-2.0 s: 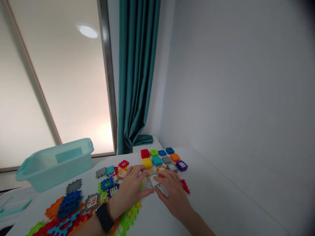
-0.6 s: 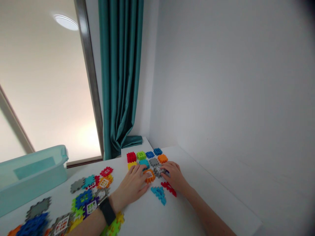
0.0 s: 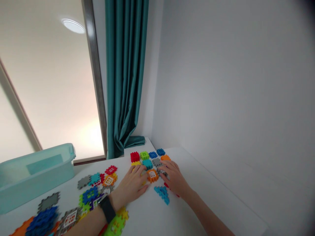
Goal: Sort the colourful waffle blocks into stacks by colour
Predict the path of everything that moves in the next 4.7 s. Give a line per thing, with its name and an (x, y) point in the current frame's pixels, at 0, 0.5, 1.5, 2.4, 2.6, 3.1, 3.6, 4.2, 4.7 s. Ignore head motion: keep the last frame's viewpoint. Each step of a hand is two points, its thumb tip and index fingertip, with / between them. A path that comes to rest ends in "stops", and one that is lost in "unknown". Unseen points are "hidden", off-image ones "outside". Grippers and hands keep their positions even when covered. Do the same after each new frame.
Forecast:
purple waffle block with white window: (98, 202) (98, 202) (98, 202) (96, 204) (96, 204) (97, 204) (96, 197) (87, 194) (92, 193)
left hand: (147, 186)/(151, 179) (120, 190)/(122, 187) (91, 209)/(96, 204) (91, 217)/(95, 204) (90, 218)/(94, 204) (90, 220)/(97, 200) (91, 211)/(95, 194) (87, 201)/(92, 190) (88, 201)/(91, 185)
right hand: (163, 174)/(158, 171) (142, 179)/(137, 177) (115, 191)/(111, 191) (101, 210)/(99, 196) (100, 212)/(100, 197) (101, 214)/(101, 198) (102, 207)/(100, 191) (97, 192)/(93, 191) (97, 188)/(94, 183)

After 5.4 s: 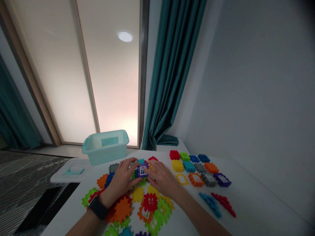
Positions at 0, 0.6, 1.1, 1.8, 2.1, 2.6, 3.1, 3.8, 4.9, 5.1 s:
purple waffle block with white window: (143, 170) (143, 170) (145, 168) (145, 172) (143, 172) (144, 173) (152, 180) (174, 182) (224, 177) (223, 178)
left hand: (140, 177)/(140, 166) (141, 177)/(139, 165) (139, 170)/(139, 170) (140, 170)/(139, 172) (142, 175)/(139, 174) (140, 181)/(141, 169) (149, 188)/(150, 174) (172, 192)/(170, 178) (202, 191)/(207, 185) (203, 192)/(207, 187)
right hand: (150, 178)/(143, 172) (151, 175)/(145, 171) (150, 169)/(148, 170) (147, 172)/(147, 175) (149, 174)/(146, 175) (148, 178)/(145, 172) (156, 187)/(152, 180) (178, 191)/(174, 184) (229, 184)/(224, 178) (227, 185)/(222, 179)

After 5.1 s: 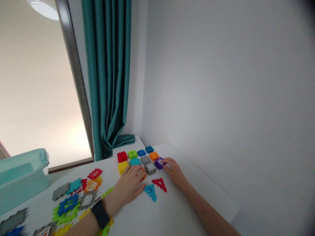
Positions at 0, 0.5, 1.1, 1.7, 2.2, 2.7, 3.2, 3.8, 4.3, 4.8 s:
turquoise square waffle block: (75, 186) (75, 186) (75, 186) (75, 186) (75, 186) (75, 186) (74, 187) (78, 185) (79, 211) (83, 215)
left hand: (144, 185)/(147, 178) (144, 186)/(148, 179) (144, 187)/(147, 179) (122, 188)/(126, 180) (81, 201)/(88, 190) (55, 211)/(63, 201) (44, 218)/(53, 206) (49, 217)/(58, 202) (71, 233)/(74, 207) (78, 233)/(78, 212)
right hand: (164, 166)/(161, 162) (163, 166)/(160, 163) (164, 165)/(160, 162) (140, 174)/(133, 173) (114, 183)/(105, 183) (96, 193)/(88, 192) (80, 188)/(75, 187) (86, 189)/(78, 183) (93, 218)/(74, 209) (99, 222)/(79, 213)

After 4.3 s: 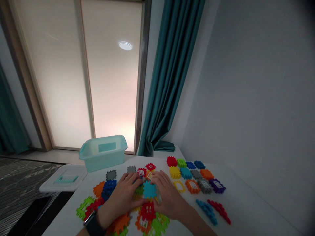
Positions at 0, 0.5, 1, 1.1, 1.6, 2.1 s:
left hand: (143, 203)/(145, 185) (148, 206)/(148, 190) (144, 206)/(148, 190) (145, 206)/(148, 190) (140, 195)/(146, 190) (140, 190)/(148, 188)
right hand: (159, 201)/(150, 187) (163, 208)/(153, 191) (158, 205)/(151, 189) (157, 204)/(151, 190) (157, 201)/(151, 191) (157, 202)/(150, 197)

